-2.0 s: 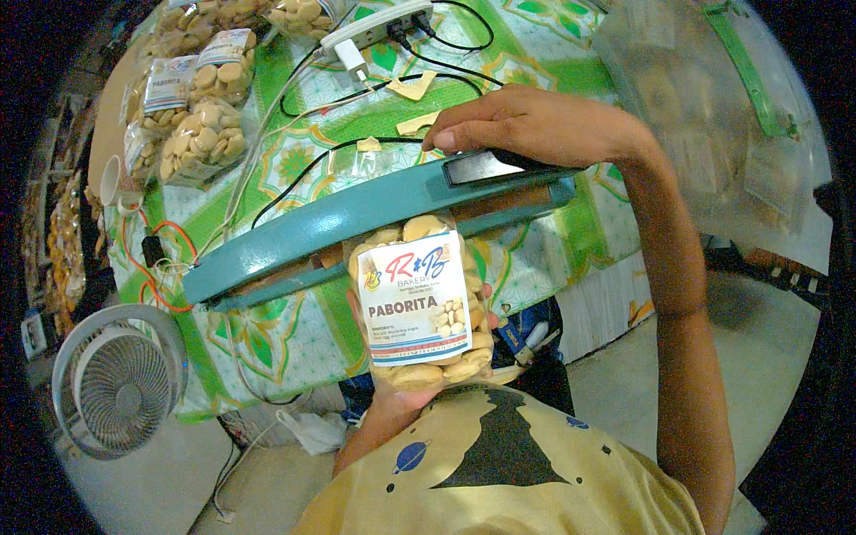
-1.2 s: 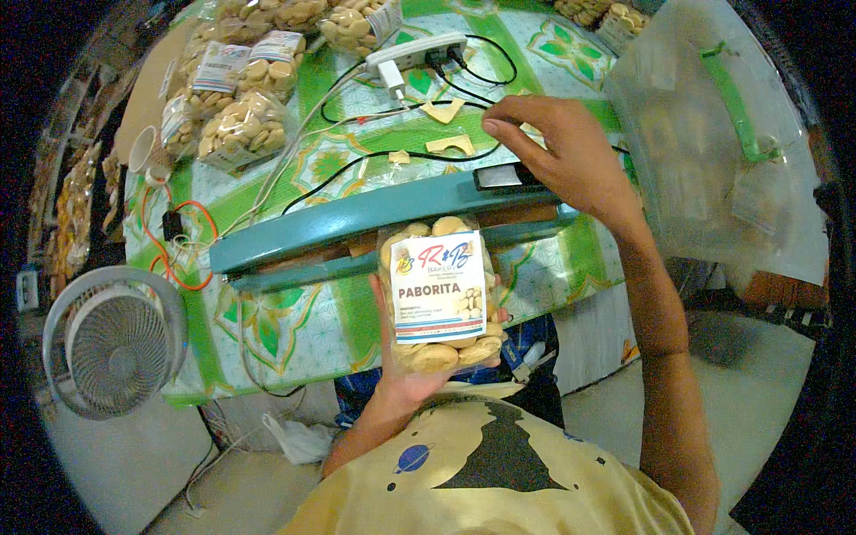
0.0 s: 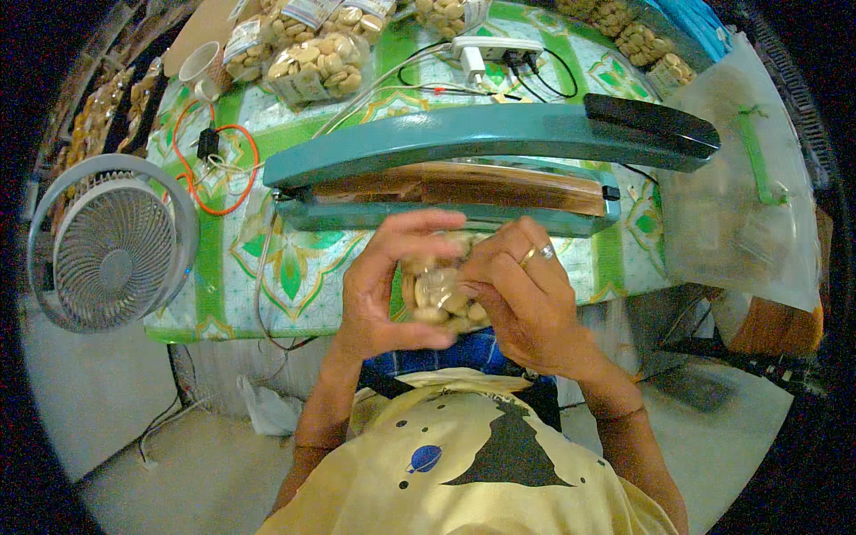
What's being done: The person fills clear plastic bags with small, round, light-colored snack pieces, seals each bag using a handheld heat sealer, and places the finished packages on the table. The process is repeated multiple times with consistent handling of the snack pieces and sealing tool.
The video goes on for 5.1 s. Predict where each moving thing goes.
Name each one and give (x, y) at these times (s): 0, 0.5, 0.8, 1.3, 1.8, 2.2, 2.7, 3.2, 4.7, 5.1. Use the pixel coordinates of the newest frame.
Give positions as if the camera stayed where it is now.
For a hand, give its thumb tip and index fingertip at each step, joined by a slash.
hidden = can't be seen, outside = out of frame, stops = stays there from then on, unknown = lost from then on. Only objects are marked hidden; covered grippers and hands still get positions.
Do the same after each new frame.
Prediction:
clear Paborita bag of round biscuits: (444, 285) (457, 271) (459, 273) (449, 268) (444, 277) (279, 28) (290, 17) (300, 4) stops
clear Paborita bag of round biscuits: hidden hidden hidden hidden hidden hidden hidden hidden outside (462, 224)
left hand: (442, 335)/(440, 234) (451, 268)/(429, 263) (450, 265)/(429, 262) (441, 288)/(419, 266) (431, 306)/(423, 283) outside (319, 38)/(310, 35) (560, 10)/(560, 1) unknown
right hand: (476, 292)/(470, 275) (490, 270)/(491, 254) (493, 274)/(494, 266) (507, 296)/(490, 275) (489, 336)/(476, 292) (494, 295)/(486, 279) (512, 287)/(503, 279) (547, 277)/(548, 266) (501, 313)/(512, 205) (439, 337)/(505, 171)

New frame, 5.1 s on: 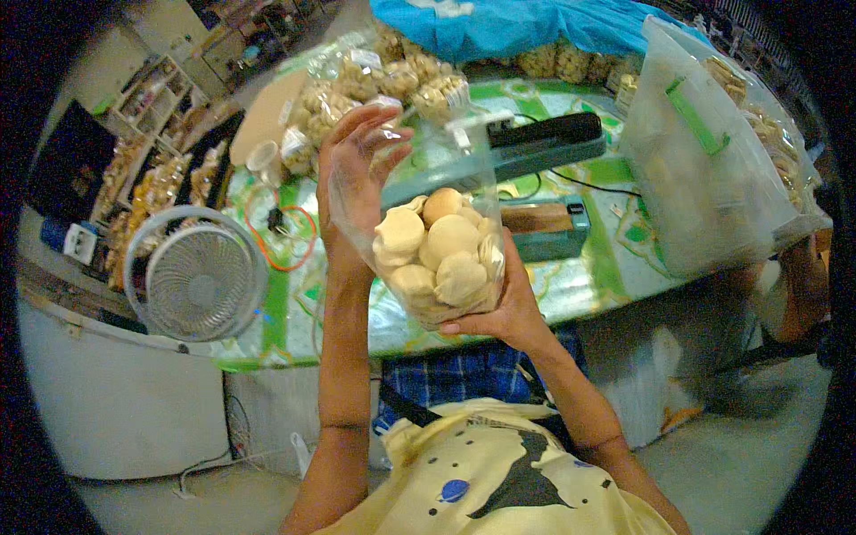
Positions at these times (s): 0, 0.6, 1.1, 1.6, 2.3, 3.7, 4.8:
clear Paborita bag of round biscuits: (435, 247) (490, 285) (570, 283) (575, 248) (514, 281) (512, 281) (517, 290)
left hand: (344, 154)/(385, 122) (429, 286)/(456, 250) (388, 271)/(434, 239) (488, 289)/(516, 248) (457, 291)/(485, 247) (464, 290)/(483, 243) (493, 333)/(487, 243)
right hand: (437, 336)/(473, 216) (467, 350)/(504, 248) (562, 307)/(550, 253) (603, 266)/(605, 219) (560, 291)/(553, 252) (532, 297)/(519, 268) (555, 323)/(521, 288)

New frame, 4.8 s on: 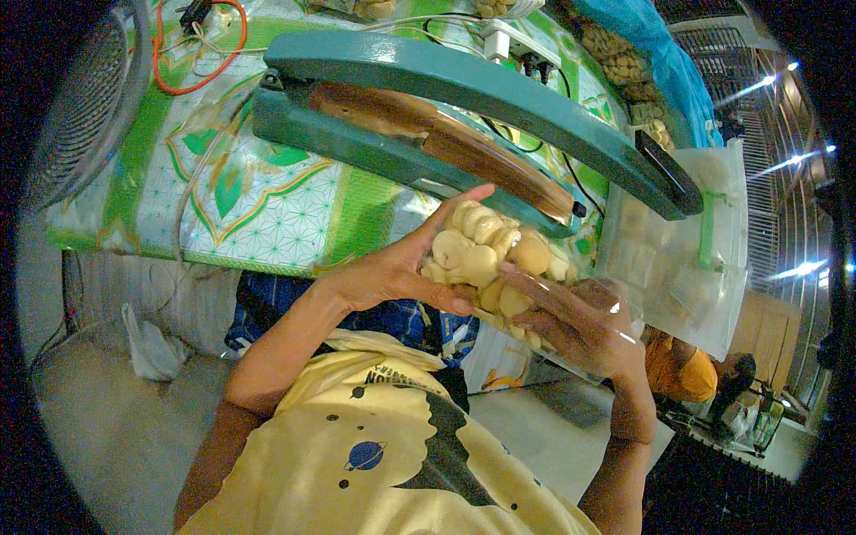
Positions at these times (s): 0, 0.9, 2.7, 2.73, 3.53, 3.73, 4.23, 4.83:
clear Paborita bag of round biscuits: (506, 272) (499, 279) (519, 181) (520, 178) (459, 226) (467, 237) (464, 238) (488, 249)
left hand: (467, 318)/(486, 188) (468, 324)/(487, 199) (438, 146)/(532, 192) (432, 142)/(527, 184) (420, 199)/(456, 162) (451, 221)/(465, 170) (431, 178)/(447, 173) (417, 183)/(465, 184)
right hand: (522, 324)/(511, 272) (523, 344)/(502, 301) (783, 220)/(778, 194) (772, 240)/(785, 211) (411, 290)/(498, 186) (410, 311)/(509, 191) (509, 222)/(505, 199) (538, 268)/(542, 238)

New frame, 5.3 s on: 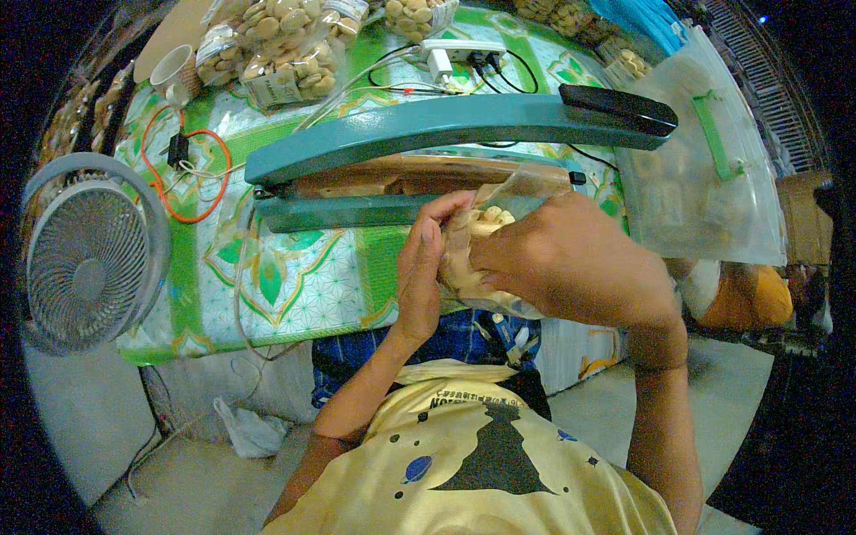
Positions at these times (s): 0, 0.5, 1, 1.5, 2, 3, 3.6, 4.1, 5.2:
clear Paborita bag of round biscuits: (475, 254) (490, 252) (481, 275) (475, 271) (476, 258) (482, 249) (479, 239) (483, 240) (491, 242)
left hand: (429, 222)/(467, 200) (436, 219)/(458, 198) (419, 229)/(450, 205) (406, 209)/(439, 194) (429, 213)/(446, 199) (453, 278)/(456, 243) (471, 270)/(459, 265) (462, 246)/(464, 234) (464, 246)/(469, 233)
right hand: (502, 263)/(485, 247) (567, 220)/(555, 190) (525, 231)/(502, 209) (508, 251)/(498, 221) (546, 209)/(537, 180) (513, 274)/(514, 238) (512, 264)/(514, 255) (502, 245)/(503, 232) (513, 244)/(519, 238)

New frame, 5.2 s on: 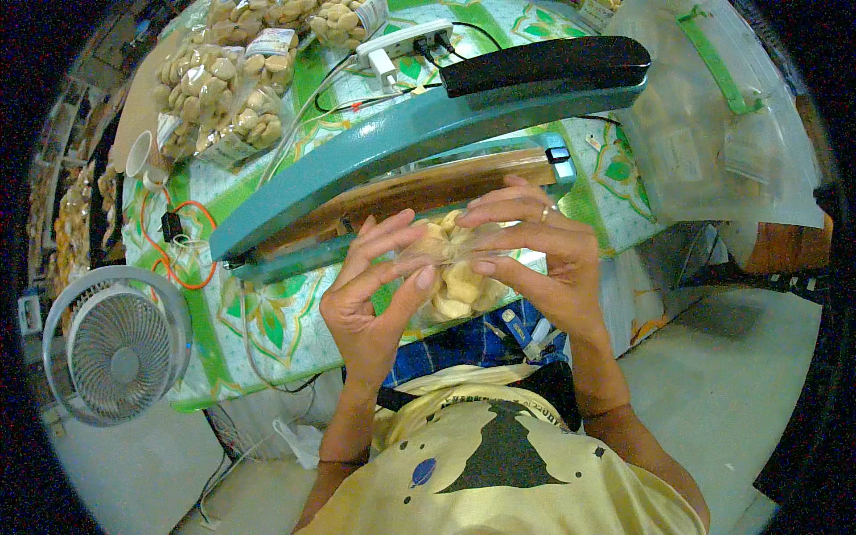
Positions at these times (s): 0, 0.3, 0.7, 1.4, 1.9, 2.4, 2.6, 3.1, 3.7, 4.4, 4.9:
clear Paborita bag of round biscuits: (452, 265) (446, 266) (452, 265) (453, 264) (446, 265) (444, 270) (448, 284) (447, 281) (441, 279) (445, 292) (440, 296)
left hand: (427, 273)/(429, 258) (426, 277)/(428, 262) (440, 282)/(438, 263) (444, 259)/(400, 220) (412, 263)/(397, 246) (419, 264)/(412, 255) (427, 268)/(423, 254) (421, 261)/(433, 242) (434, 271)/(432, 257) (427, 265)/(433, 235) (416, 274)/(422, 254)
right hand: (477, 262)/(480, 256) (481, 269)/(482, 261) (479, 275)/(480, 263) (474, 256)/(491, 231) (471, 260)/(479, 251) (468, 263)/(475, 244) (457, 274)/(447, 246) (461, 264)/(446, 250) (466, 268)/(462, 259) (459, 272)/(432, 252) (452, 277)/(441, 255)

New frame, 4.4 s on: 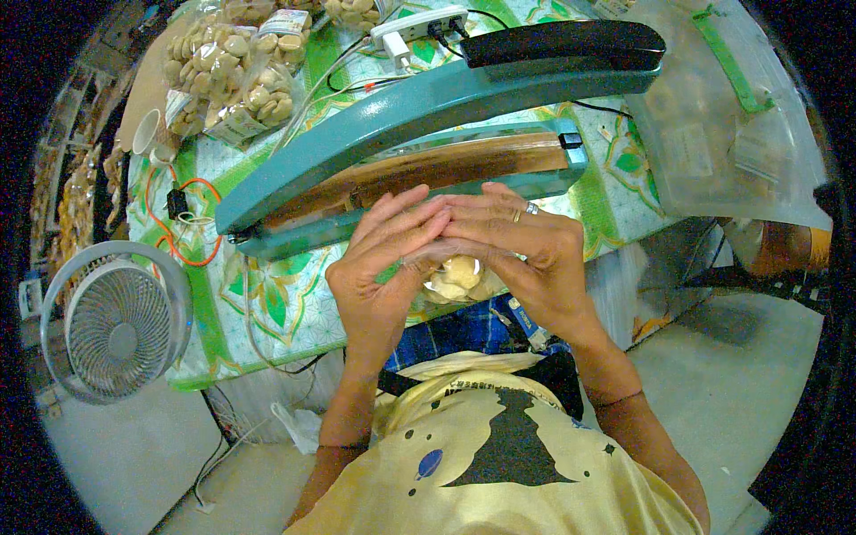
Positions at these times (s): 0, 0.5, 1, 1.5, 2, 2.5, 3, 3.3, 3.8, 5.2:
clear Paborita bag of round biscuits: (453, 270) (449, 273) (451, 288) (473, 309) (457, 255) (453, 256) (447, 244) (449, 252) (445, 260) (459, 261)
teal heat sealer with black handle: (411, 139) (411, 139) (411, 139) (411, 139) (411, 139) (411, 139) (411, 139) (408, 155) (407, 175) (391, 177)
left hand: (436, 243)/(443, 212) (425, 251)/(432, 231) (432, 288)/(431, 260) (396, 306)/(503, 286) (381, 256)/(469, 237) (377, 253)/(457, 230) (376, 246)/(464, 221) (375, 253)/(462, 225) (370, 256)/(458, 224) (390, 258)/(470, 238)
right hand: (468, 251)/(442, 228) (462, 255)/(452, 231) (469, 277)/(453, 259) (450, 238)/(457, 223) (446, 165)/(435, 158) (449, 170)/(441, 134) outside (472, 68)/(505, 78) (481, 104)/(500, 118) (494, 112)/(500, 119)

